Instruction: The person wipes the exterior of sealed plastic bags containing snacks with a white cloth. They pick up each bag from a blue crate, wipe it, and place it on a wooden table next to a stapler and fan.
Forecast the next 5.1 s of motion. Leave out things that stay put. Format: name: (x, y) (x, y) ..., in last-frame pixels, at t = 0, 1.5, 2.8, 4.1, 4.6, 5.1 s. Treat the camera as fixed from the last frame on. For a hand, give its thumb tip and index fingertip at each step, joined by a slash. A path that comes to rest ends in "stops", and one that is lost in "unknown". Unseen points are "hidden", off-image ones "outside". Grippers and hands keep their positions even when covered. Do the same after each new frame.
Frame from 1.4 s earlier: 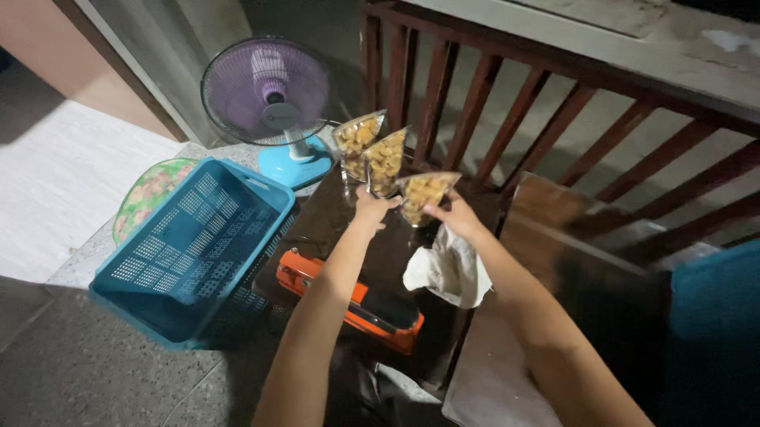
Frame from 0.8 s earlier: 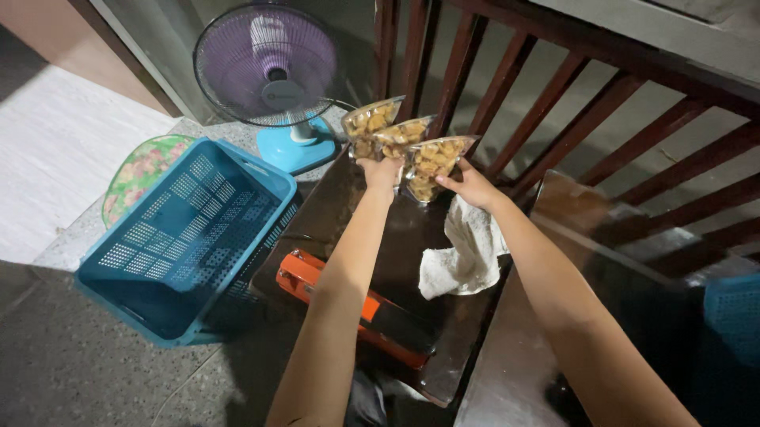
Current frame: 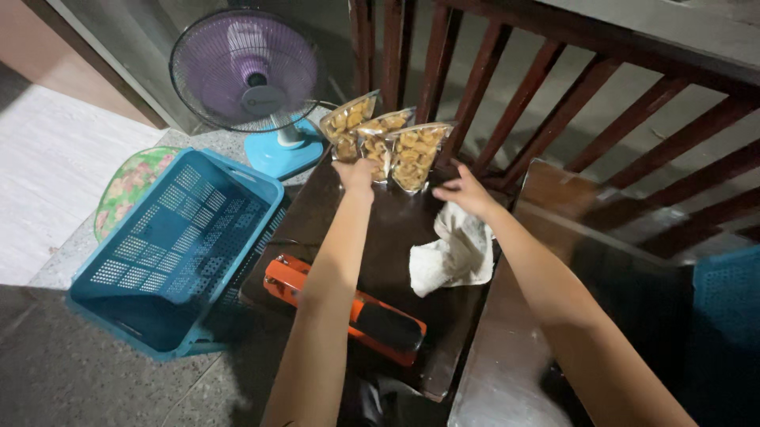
white cloth: (452, 251) outside outside outside outside outside
clear snack bag: (380, 140) (386, 156) stops
left hand: (376, 161)/(336, 154) outside outside outside outside outside
right hand: (433, 192)/(452, 155) outside outside outside outside outside

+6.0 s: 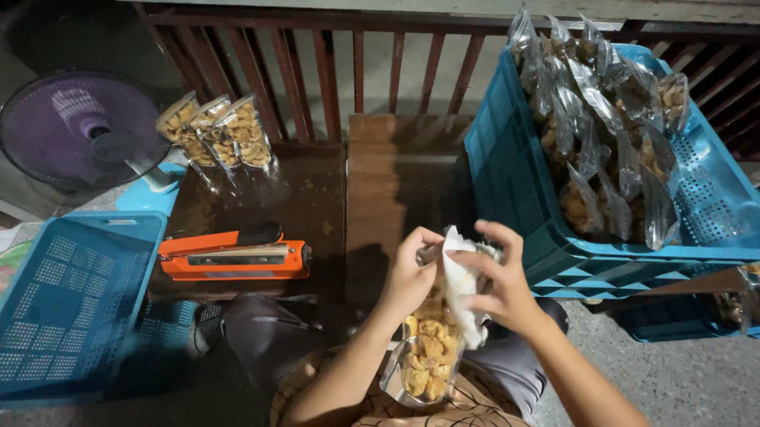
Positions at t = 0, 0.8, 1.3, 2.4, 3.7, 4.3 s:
white cloth: (467, 282) (485, 293) (482, 304) (451, 265) (493, 253) (449, 289)
clear snack bag: (429, 338) (443, 340) (433, 334) (422, 325) (432, 273) (446, 228)
left hand: (447, 256)/(444, 250) (451, 248)/(465, 246) (447, 244)/(466, 239) (457, 270)/(457, 240) (424, 192)/(426, 200) (430, 216)/(433, 193)
right hand: (451, 300)/(458, 252) (471, 266)/(458, 251) (461, 269)/(453, 247) (483, 253)/(489, 234) (504, 238)/(492, 234) (444, 293)/(442, 257)

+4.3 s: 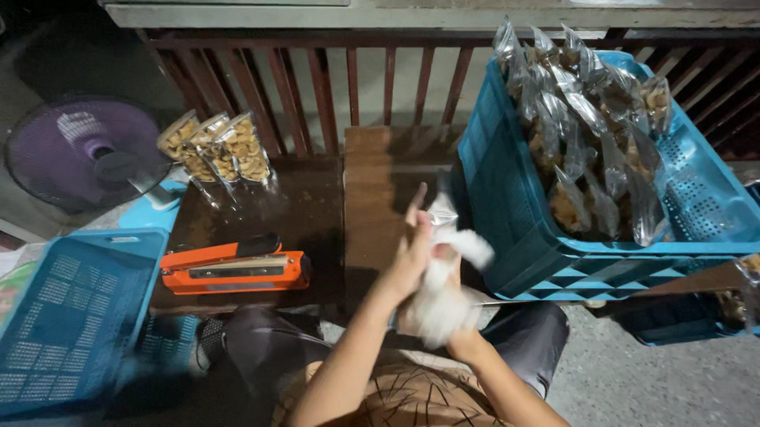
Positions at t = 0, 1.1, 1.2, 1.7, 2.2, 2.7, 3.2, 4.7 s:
white cloth: (445, 291) (421, 261) (422, 266) (410, 283) (446, 267) (372, 249) (352, 234) (620, 224)
clear snack bag: (439, 231) (403, 208) (399, 196) (400, 187) (371, 186) (318, 174) (266, 155) (263, 153)
left hand: (423, 219)/(426, 198) (406, 221)/(405, 214) (394, 213)/(397, 206) (385, 198)/(387, 186) (369, 201)/(381, 189) (311, 177)/(306, 167) (257, 159)/(257, 161) (587, 92)/(577, 86)
right hand: (440, 294)/(437, 260) (411, 269)/(444, 224) (412, 278)/(445, 234) (421, 292)/(422, 259) (379, 232)/(403, 194) (318, 191)/(319, 173) (286, 166)/(284, 150) (657, 190)/(662, 179)

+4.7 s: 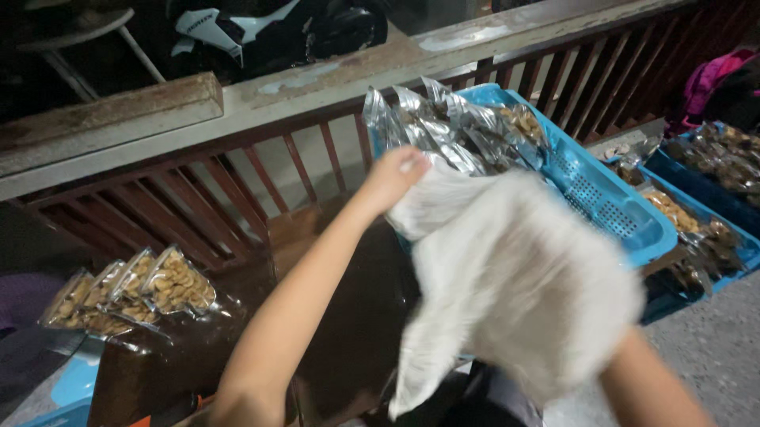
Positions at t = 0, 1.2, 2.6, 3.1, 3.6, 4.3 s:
white cloth: (517, 279) (582, 146) (456, 368) (398, 334) (396, 389) outside
clear snack bag: (522, 125) (473, 118) outside outside outside outside
left hand: (436, 160)/(428, 153) (322, 262)/(321, 236) (330, 364)/(336, 370) (328, 375)/(333, 370) (335, 388)/(339, 375) (332, 378)/(356, 368)
right hand: (539, 232)/(541, 218) (565, 87)/(564, 77) (448, 362)/(426, 339) (405, 382)/(394, 350) outside/(391, 363) (347, 412)/(322, 396)

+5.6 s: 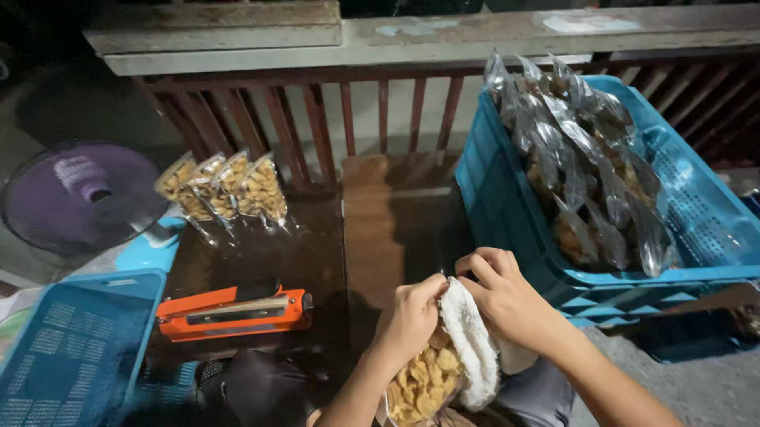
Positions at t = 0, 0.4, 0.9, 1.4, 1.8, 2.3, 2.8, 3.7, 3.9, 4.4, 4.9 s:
white cloth: (471, 342) (476, 333) (477, 308) (484, 288) (498, 282) (498, 292) (500, 265) (498, 299) (467, 302) (484, 354) (443, 310)
clear snack bag: (425, 374) (420, 345) (436, 301) (440, 317) (456, 320) (459, 287) (461, 312) (471, 263) (431, 238) (445, 256) (412, 250)
left hand: (433, 291)/(445, 285) (430, 256)/(423, 269) (412, 214)/(409, 238) (437, 250)/(431, 243) (480, 271)/(461, 259) (483, 285)/(440, 230) (486, 328)/(460, 260) (480, 289)/(466, 245) (421, 231)/(432, 221) (397, 208)/(414, 212) (387, 239)/(394, 222)
right hand: (467, 310)/(452, 284) (503, 313)/(493, 286) (458, 301)/(445, 295) (474, 290)/(455, 277) (484, 285)/(468, 274) (493, 301)/(487, 278) (492, 269)/(477, 256) (456, 325)/(470, 283) (435, 332)/(460, 289) (484, 314)/(480, 293) (430, 365)/(424, 315)

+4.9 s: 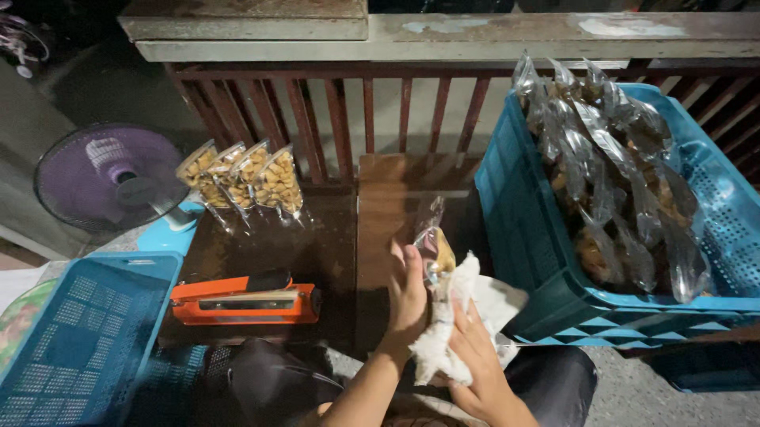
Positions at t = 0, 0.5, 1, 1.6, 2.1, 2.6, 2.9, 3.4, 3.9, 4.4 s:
white cloth: (465, 318) (459, 279) (458, 330) (470, 334) (443, 293) (373, 225) (351, 196) (353, 196) stops
clear snack bag: (279, 181) (279, 181) (279, 181) (279, 181) (279, 181) (279, 181) (265, 167) (286, 173) (284, 171) (279, 175)
clear snack bag: (435, 255) (436, 283) (427, 256) (421, 267) (363, 225) (323, 214) (309, 183) (317, 180) (323, 171) (321, 172)
left hand: (409, 243)/(416, 225) (437, 302)/(441, 258) (380, 237)/(402, 218) (369, 221)/(383, 218) (347, 207)/(346, 201) (310, 202)/(311, 196) (257, 175)/(238, 166) (269, 165)/(271, 161) (271, 172)/(268, 157) (246, 167)/(242, 154)
right hand: (451, 374)/(446, 323) (436, 288)/(466, 226) (441, 330)/(467, 289) (476, 308)/(471, 294) (422, 261)/(423, 231) (342, 188)/(332, 181) (322, 158)/(316, 154) (329, 153)/(325, 147) (339, 147)/(334, 142) (340, 153)/(340, 138)

